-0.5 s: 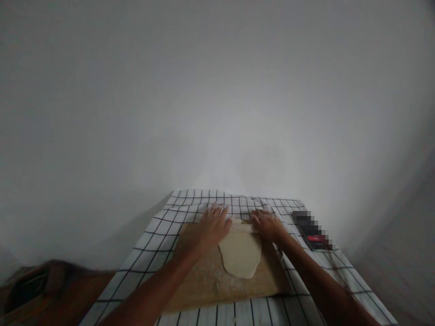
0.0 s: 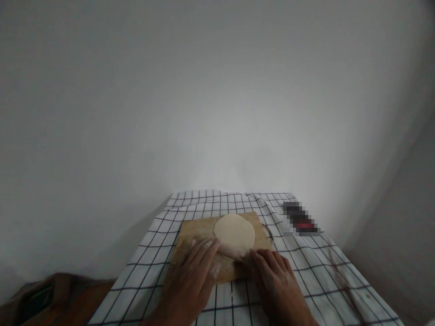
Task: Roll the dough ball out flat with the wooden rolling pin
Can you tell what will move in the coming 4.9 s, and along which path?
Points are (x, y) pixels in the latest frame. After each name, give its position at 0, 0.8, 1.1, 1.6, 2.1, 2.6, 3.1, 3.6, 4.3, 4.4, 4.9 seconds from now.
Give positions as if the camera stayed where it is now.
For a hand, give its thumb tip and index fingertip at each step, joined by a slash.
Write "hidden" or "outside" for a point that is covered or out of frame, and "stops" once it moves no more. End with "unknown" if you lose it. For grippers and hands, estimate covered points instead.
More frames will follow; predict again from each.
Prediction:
wooden rolling pin: (230, 252) (236, 226) (236, 240) (238, 250) (231, 218) (236, 232) (233, 228) (231, 215) (236, 243) (236, 241) (253, 197)
left hand: (214, 267)/(223, 245) (222, 220)/(225, 211) (226, 253)/(230, 232) (223, 275)/(232, 249) (220, 209)/(224, 207) (226, 241)/(230, 224) (224, 233)/(228, 219) (222, 208)/(225, 206) (222, 270)/(232, 245) (221, 256)/(228, 236) (248, 233)/(246, 218)
right hand: (257, 270)/(248, 254) (248, 215)/(244, 214) (257, 239)/(251, 227) (258, 249)/(255, 245) (242, 197)/(246, 203) (254, 233)/(249, 222) (249, 224)/(244, 217) (242, 201)/(242, 203) (260, 252)/(252, 244) (253, 247)/(251, 245) (263, 198)/(256, 213)

